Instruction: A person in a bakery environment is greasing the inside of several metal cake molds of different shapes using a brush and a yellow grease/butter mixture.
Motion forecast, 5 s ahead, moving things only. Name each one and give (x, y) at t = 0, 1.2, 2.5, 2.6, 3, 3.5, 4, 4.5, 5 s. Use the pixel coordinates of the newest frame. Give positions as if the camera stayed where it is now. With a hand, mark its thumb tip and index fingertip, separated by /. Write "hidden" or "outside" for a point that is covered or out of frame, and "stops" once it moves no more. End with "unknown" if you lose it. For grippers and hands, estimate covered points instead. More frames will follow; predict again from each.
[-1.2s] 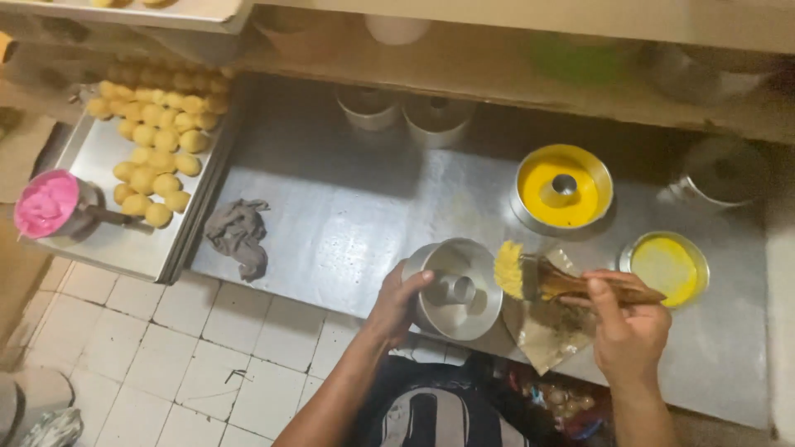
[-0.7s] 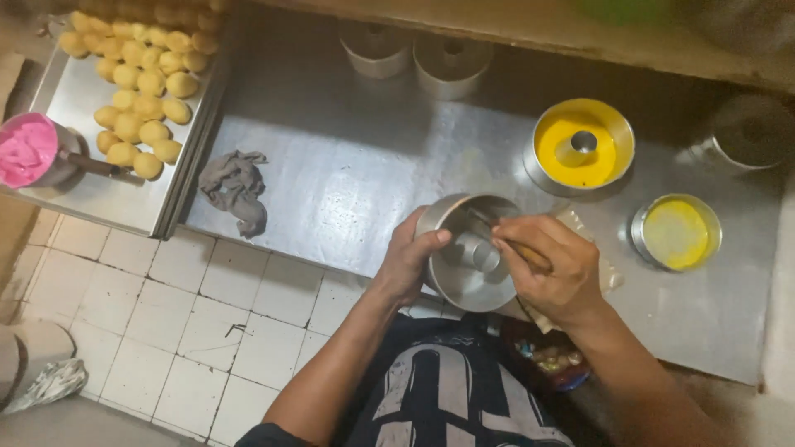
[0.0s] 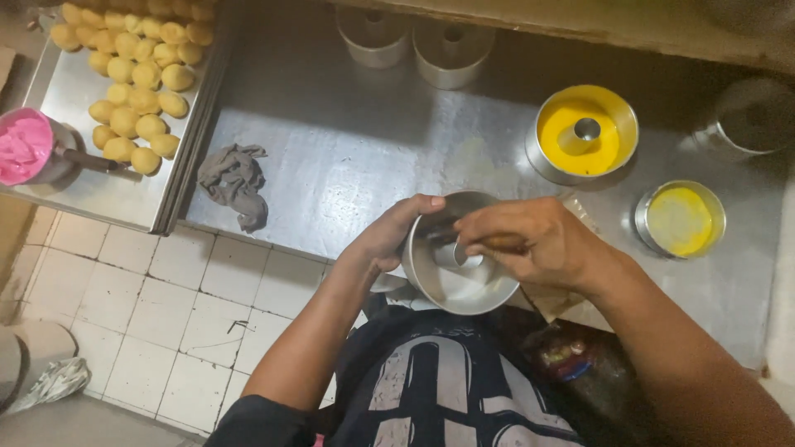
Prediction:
empty metal tube cake pan: (462, 253) (441, 226) (453, 249) (453, 247) (454, 239) (448, 213) (450, 214) (441, 206) (461, 234)
wooden-handled pastry brush: (472, 238) (498, 231) (497, 240) (507, 247) (524, 216) (503, 245) (477, 242) (550, 220) (536, 218)
left hand: (454, 195)/(471, 213) (410, 201)/(434, 194) (437, 202)/(453, 212) (437, 202)/(452, 212) (426, 191)/(444, 203) (411, 188)/(430, 191) (419, 186)/(433, 190) (392, 183)/(413, 189) (436, 193)/(455, 193)
right hand: (468, 249)/(464, 241) (487, 225)/(485, 225) (495, 246)/(491, 244) (505, 258)/(503, 260) (513, 220)/(513, 212) (498, 250)/(502, 250) (468, 247)/(470, 244) (553, 217)/(558, 220) (523, 223)/(529, 219)

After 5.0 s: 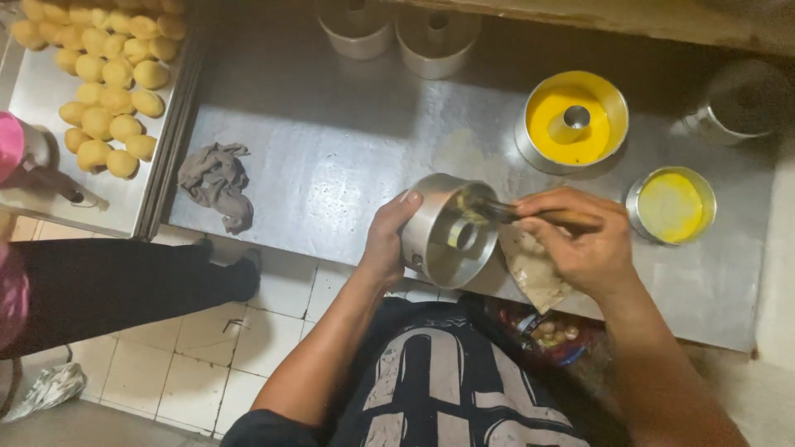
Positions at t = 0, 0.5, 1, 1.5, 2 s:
empty metal tube cake pan: (450, 231) (444, 231) (426, 215) (421, 202) (448, 221)
wooden-handled pastry brush: (524, 214) (526, 205) (550, 209) (529, 228) (508, 198)
left hand: (422, 190)/(442, 188) (415, 186)/(435, 196) (391, 178)/(415, 184) (384, 165)/(405, 176) (433, 178)/(441, 196)
right hand: (511, 219)/(517, 214) (525, 195)/(528, 196) (554, 203)/(556, 200) (526, 241)/(525, 239) (486, 194)/(494, 188)

